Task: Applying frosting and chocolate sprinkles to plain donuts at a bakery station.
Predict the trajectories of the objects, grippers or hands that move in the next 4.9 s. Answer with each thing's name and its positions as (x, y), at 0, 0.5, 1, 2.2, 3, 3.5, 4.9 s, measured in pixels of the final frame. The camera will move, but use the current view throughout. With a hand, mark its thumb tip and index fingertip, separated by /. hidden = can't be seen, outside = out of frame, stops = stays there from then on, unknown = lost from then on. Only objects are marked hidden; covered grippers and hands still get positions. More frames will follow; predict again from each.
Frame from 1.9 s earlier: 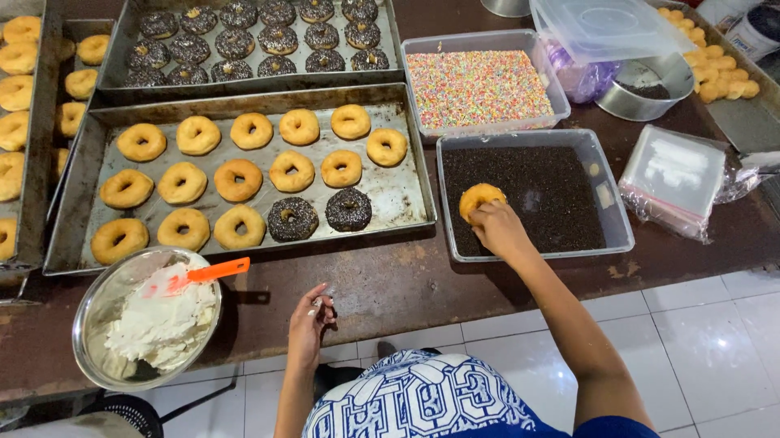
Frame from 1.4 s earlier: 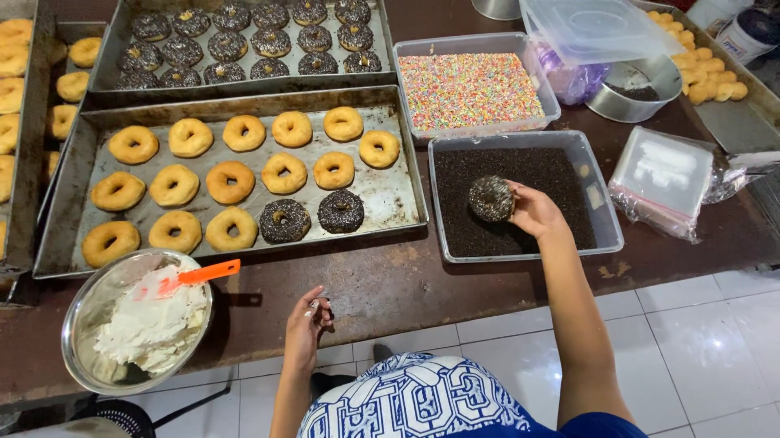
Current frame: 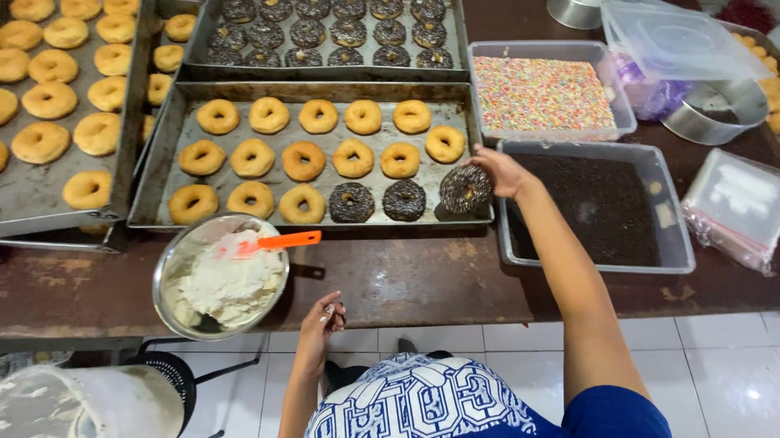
chocolate sprinkle donut: (466, 190) (431, 194) (429, 183) stops
golden ring donut: (302, 204) (302, 204) (302, 204) (238, 221) (151, 243) (169, 248) (216, 228)
orange-handled spatula: (264, 243) (264, 243) (264, 243) (264, 243) (259, 216) (276, 220) (316, 211)
left hand: (330, 308)/(340, 294) (284, 321)/(299, 308) (274, 319)/(288, 313) (199, 237)/(200, 214) (108, 257)/(118, 238) (128, 263)/(137, 244) (147, 240)/(179, 211)
right hand: (480, 141)/(463, 160) (432, 149)/(435, 174) (403, 162)/(433, 159) (206, 213)/(221, 195) (282, 215)/(265, 204) (296, 206)/(284, 207) (335, 235)/(327, 218)

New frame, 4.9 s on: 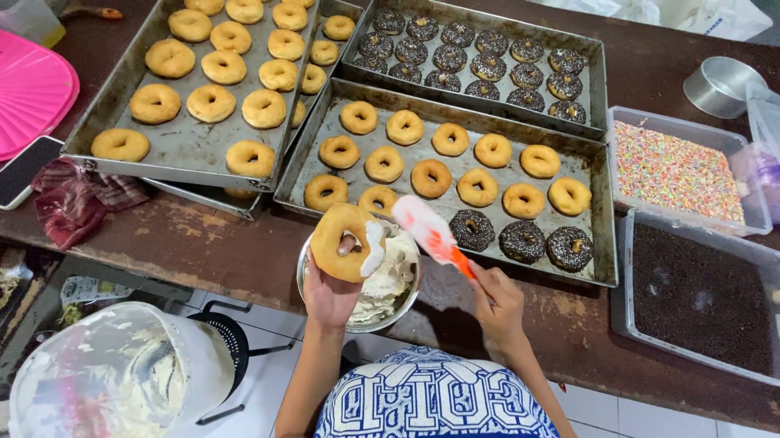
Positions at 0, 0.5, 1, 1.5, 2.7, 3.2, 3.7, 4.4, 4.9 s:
golden ring donut: (347, 242) (354, 246) (371, 242) (377, 241) (377, 245) (364, 232) (331, 241) (285, 227) (284, 214)
orange-handled spatula: (446, 247) (464, 254) (479, 267) (487, 269) (479, 278) (479, 227) (416, 248) (393, 255) (365, 242)
left hand: (306, 248)/(338, 225) (308, 249)/(345, 229) (329, 242)/(359, 225) (340, 251)/(359, 226) (340, 256)/(360, 221) (337, 241)/(346, 201) (289, 233)/(324, 201) (223, 225)/(268, 192) (251, 216)/(265, 186)
right hand: (470, 281)/(468, 262) (478, 287)/(481, 267) (470, 299)/(468, 280) (481, 289)/(480, 266) (489, 298)/(478, 274) (502, 259)/(489, 240) (445, 284)/(441, 265) (445, 274)/(425, 250) (449, 257)/(424, 247)

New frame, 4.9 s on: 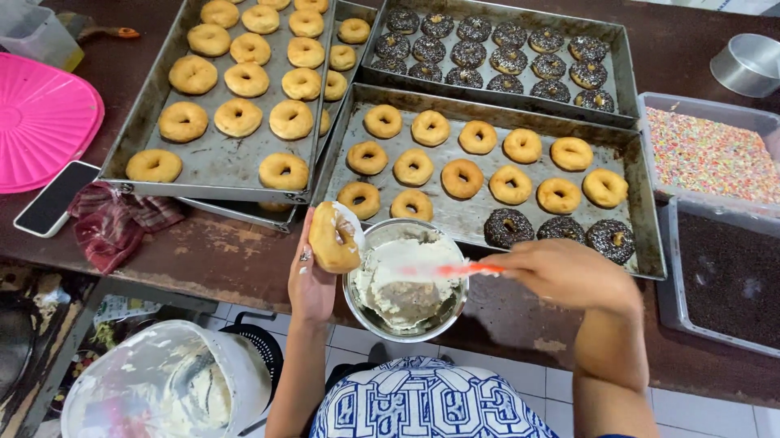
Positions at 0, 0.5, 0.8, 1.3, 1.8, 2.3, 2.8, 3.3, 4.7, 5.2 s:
golden ring donut: (335, 237) (339, 230) (358, 229) (385, 235) (417, 248) (446, 267) (450, 274) (451, 278) (403, 242) (404, 249)
orange-handled spatula: (448, 270) (418, 277) (443, 275) (476, 289) (498, 284) (543, 260) (543, 278) (541, 283) (495, 274) (529, 262)
left hand: (308, 244)/(314, 211) (301, 240)/(319, 207) (319, 243)/(337, 208) (340, 250)/(362, 214) (374, 256)/(404, 233) (410, 270)/(420, 227) (414, 269)/(437, 239) (417, 273)/(440, 239) (405, 276)/(374, 241) (379, 276)/(374, 243)
right hand: (513, 271)/(482, 261) (450, 297)/(440, 277) (470, 296)/(464, 277) (495, 305)/(496, 288) (530, 297)/(530, 279) (560, 285)/(567, 271) (561, 299)/(568, 281) (559, 305)/(563, 285) (522, 280)/(510, 271) (561, 294)/(551, 266)

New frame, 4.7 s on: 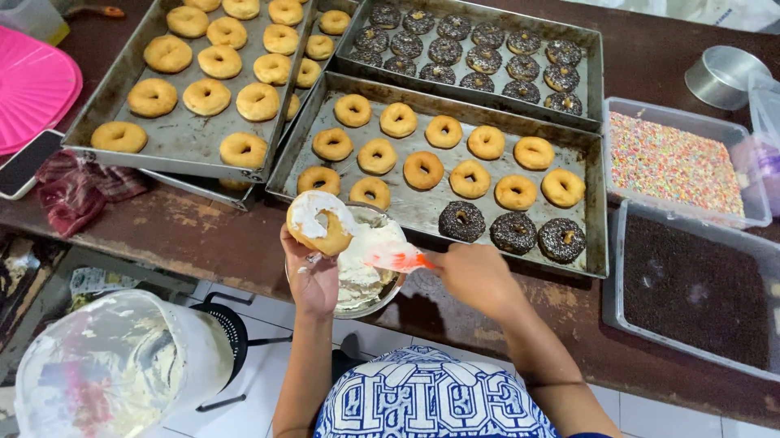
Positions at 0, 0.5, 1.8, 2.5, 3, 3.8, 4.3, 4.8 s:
golden ring donut: (321, 223) (320, 229) (341, 233) (356, 238) (350, 235) (349, 240) (350, 229) (342, 234)
orange-handled spatula: (411, 260) (441, 250) (420, 273) (440, 278) (442, 267) (433, 277) (414, 284) (419, 285)
left hand: (317, 255)/(294, 220) (288, 252)/(293, 221) (302, 255)/(324, 224) (332, 268)/(328, 243) (323, 255)/(325, 234) (309, 244)/(337, 221) (322, 249)/(331, 220) (342, 259)/(324, 243)
right hand: (434, 267)/(428, 259) (467, 282)/(461, 255) (439, 289)/(442, 275) (467, 303)/(467, 277) (468, 295)/(467, 276) (457, 300)/(459, 283) (434, 313)/(427, 293) (436, 308)/(433, 283)

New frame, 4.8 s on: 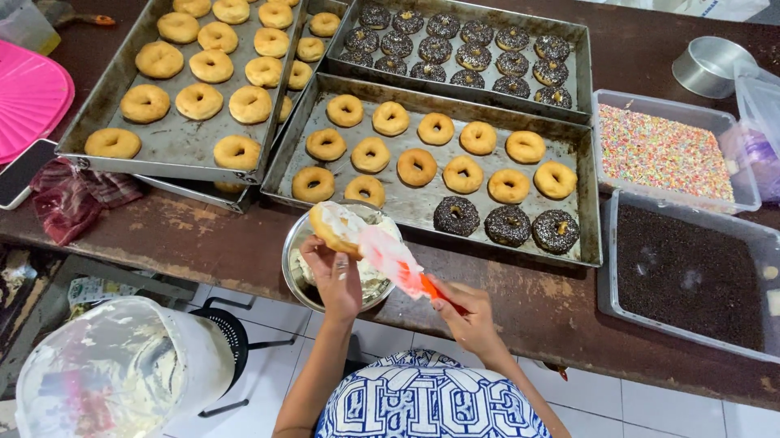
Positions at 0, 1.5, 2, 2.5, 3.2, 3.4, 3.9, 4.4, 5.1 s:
golden ring donut: (339, 230) (367, 248) (369, 253) (356, 252) (353, 256) (334, 242) (303, 197) (268, 207) (333, 235)
orange-handled spatula: (417, 279) (454, 274) (429, 245) (426, 259) (411, 256) (400, 249) (370, 245) (399, 245) (384, 242)
left hand: (340, 254)/(321, 239) (330, 251)/(355, 231) (338, 249)/(354, 232) (324, 246)/(342, 234) (332, 252)/(337, 236) (305, 249)/(315, 233) (304, 222)/(297, 210) (226, 214)/(247, 191) (294, 232)/(327, 214)
right hand: (435, 301)/(430, 276) (474, 285)/(473, 276) (445, 270)/(447, 246) (445, 282)/(445, 257) (429, 278)/(426, 252) (423, 273)/(415, 252) (381, 263)/(375, 239) (404, 265)/(404, 240) (393, 242)/(377, 219)

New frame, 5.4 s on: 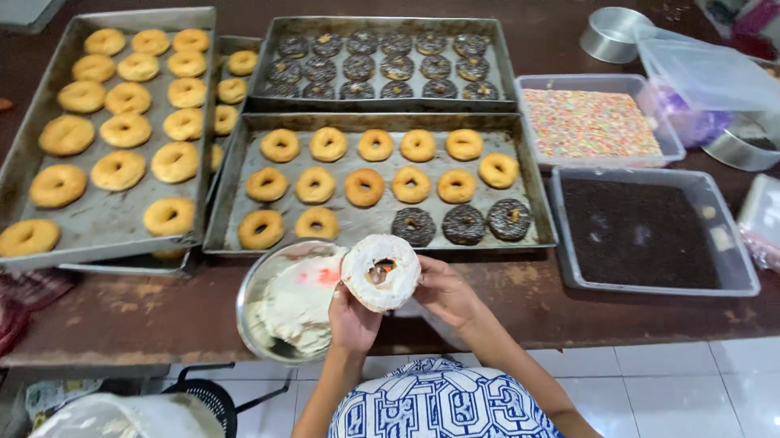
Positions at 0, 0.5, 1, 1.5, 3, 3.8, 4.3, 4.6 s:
golden ring donut: (380, 271) (535, 264) (706, 199) (769, 223) (624, 230) (610, 214) (602, 224) (606, 219)
clear tub of chocolate sprinkles: (652, 231) (652, 231) (652, 231) (667, 225) (689, 213) stops
left hand: (343, 276)/(363, 256) (501, 260)/(509, 242) (508, 266)/(512, 259) (605, 270)/(595, 264) (530, 275)/(536, 270) (482, 280)/(488, 272) (476, 285)/(482, 277) (476, 284)/(483, 276)
right hand: (420, 277)/(398, 256) (576, 272)/(554, 247) (713, 193)/(719, 184) outside (617, 242)/(609, 225) (605, 237)/(589, 224) (620, 240)/(600, 219) (612, 239)/(599, 220)

